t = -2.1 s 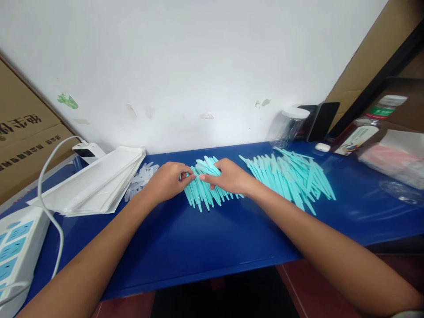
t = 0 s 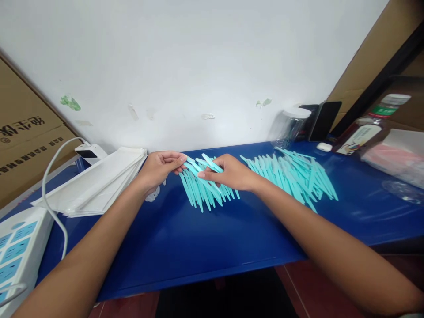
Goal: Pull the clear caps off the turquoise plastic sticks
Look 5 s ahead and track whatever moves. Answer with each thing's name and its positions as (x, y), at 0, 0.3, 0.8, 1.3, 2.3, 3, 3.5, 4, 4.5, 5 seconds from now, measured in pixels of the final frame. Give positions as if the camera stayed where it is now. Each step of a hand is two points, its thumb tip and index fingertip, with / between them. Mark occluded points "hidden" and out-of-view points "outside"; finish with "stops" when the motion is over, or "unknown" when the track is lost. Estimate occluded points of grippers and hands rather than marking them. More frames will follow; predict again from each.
bunch of turquoise plastic sticks: (204, 169) (204, 169) (205, 171) (206, 170) (210, 166) (209, 167) (215, 167) (215, 167) (210, 169) (208, 166)
left hand: (190, 160)/(188, 159) (191, 161)/(190, 160) (192, 162)/(191, 161) (194, 163)/(191, 163) (160, 174)/(157, 171) (202, 174)/(200, 180) (200, 176)/(189, 185) (199, 180)/(185, 186) (202, 164)/(200, 163) (199, 164)/(197, 163)
right hand: (198, 177)/(215, 183) (199, 182)/(211, 185) (199, 186)/(209, 190) (200, 187)/(213, 190) (203, 180)/(213, 185) (199, 179)/(213, 182) (203, 183)/(213, 177) (207, 182)/(215, 180) (198, 177)/(206, 187) (198, 167)/(201, 181)

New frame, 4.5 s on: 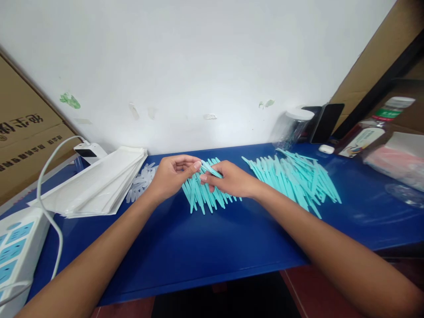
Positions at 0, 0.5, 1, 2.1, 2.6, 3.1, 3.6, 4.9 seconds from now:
bunch of turquoise plastic sticks: (211, 170) (210, 168) (211, 172) (200, 163) (200, 170) (202, 167) (210, 164) (226, 166)
clear plastic cap: hidden hidden hidden (188, 155) (190, 159) (166, 155) hidden hidden
left hand: (204, 166)/(201, 165) (200, 165)/(198, 164) (200, 166)/(200, 164) (193, 156)/(190, 155) (194, 159)/(191, 157) (171, 150)/(168, 149) (158, 178)/(155, 178) (197, 180)/(177, 189)
right hand: (199, 179)/(207, 189) (200, 168)/(202, 183) (203, 167)/(197, 189) (204, 164)/(206, 169) (200, 176)/(207, 181) (202, 179)/(215, 184) (209, 173)/(220, 177) (217, 169)/(232, 171)

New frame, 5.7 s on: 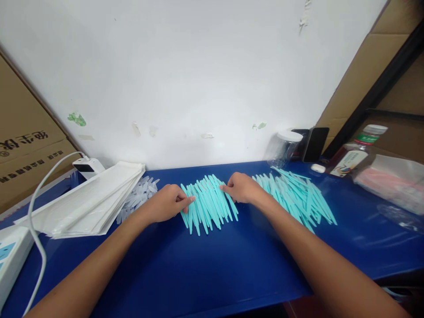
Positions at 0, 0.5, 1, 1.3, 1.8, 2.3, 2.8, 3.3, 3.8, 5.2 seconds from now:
bunch of turquoise plastic sticks: hidden hidden hidden hidden (260, 191) (226, 211) (214, 207) (206, 188) (208, 186) (211, 196)
clear plastic cap: hidden hidden hidden hidden hidden hidden hidden hidden (187, 178) (169, 174)
left hand: (196, 200)/(182, 216) (186, 191)/(173, 205) (186, 190)/(176, 197) (186, 186)/(177, 191) (189, 183)/(182, 192) (203, 187)/(200, 198) (199, 183)/(188, 200) (187, 172)/(181, 189) (189, 174)/(179, 192) (170, 164)/(158, 181)
right hand: (221, 187)/(231, 199) (230, 186)/(239, 194) (247, 176)/(255, 177) (249, 192)/(257, 186) (247, 179)/(255, 183) (207, 192)/(212, 204) (200, 201)/(217, 209) (209, 201)/(220, 207) (209, 192)/(218, 194) (210, 212)/(228, 205)

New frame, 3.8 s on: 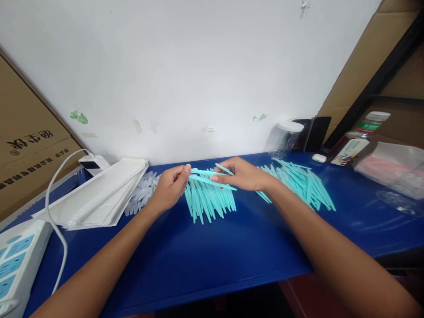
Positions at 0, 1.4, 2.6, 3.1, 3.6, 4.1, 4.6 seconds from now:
bunch of turquoise plastic sticks: (211, 178) (214, 187) (218, 181) (210, 180) (207, 179) (202, 177) hidden
clear plastic cap: (189, 170) (173, 167) hidden hidden hidden hidden hidden
left hand: (191, 167)/(183, 184) (172, 157)/(162, 174) (166, 180)/(155, 176) (207, 181)/(204, 180) (196, 172)/(193, 178) (190, 166)/(185, 174) (166, 169)/(163, 177)
right hand: (212, 182)/(220, 185) (213, 201)/(230, 195) (208, 190)/(218, 187) (202, 191)/(212, 188) (201, 188)/(210, 185) (205, 183)/(211, 193) unknown

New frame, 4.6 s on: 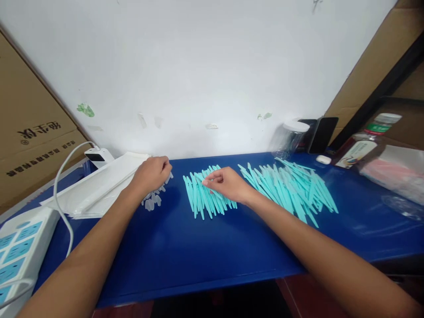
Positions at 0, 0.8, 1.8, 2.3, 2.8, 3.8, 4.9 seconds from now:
bunch of turquoise plastic sticks: hidden hidden (246, 180) (220, 191) (214, 176) (205, 176) (228, 176)
clear plastic cap: hidden hidden hidden hidden hidden (196, 165) (176, 163)
left hand: (169, 164)/(166, 172) (170, 184)/(167, 184) (195, 177)/(182, 183) (206, 174)/(203, 180) (203, 172)/(201, 176) (200, 166)/(200, 167) (179, 158)/(174, 161)

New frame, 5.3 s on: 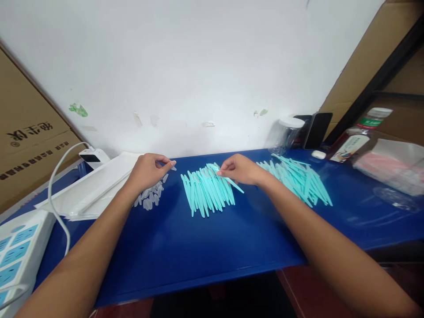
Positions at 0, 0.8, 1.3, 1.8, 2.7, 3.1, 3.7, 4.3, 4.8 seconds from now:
single turquoise plastic stick: hidden hidden hidden hidden hidden (235, 191) (235, 184) (234, 185) (247, 181)
left hand: (178, 163)/(173, 168) (173, 166)/(168, 170) (171, 168)/(165, 173) stops
right hand: (217, 174)/(221, 178) (217, 172)/(225, 178) (219, 182)/(225, 183) (223, 179)/(228, 181) (222, 184)/(226, 186) (224, 182)/(227, 184) (233, 179)/(239, 182) (235, 181)/(235, 182) (242, 181)/(244, 177)

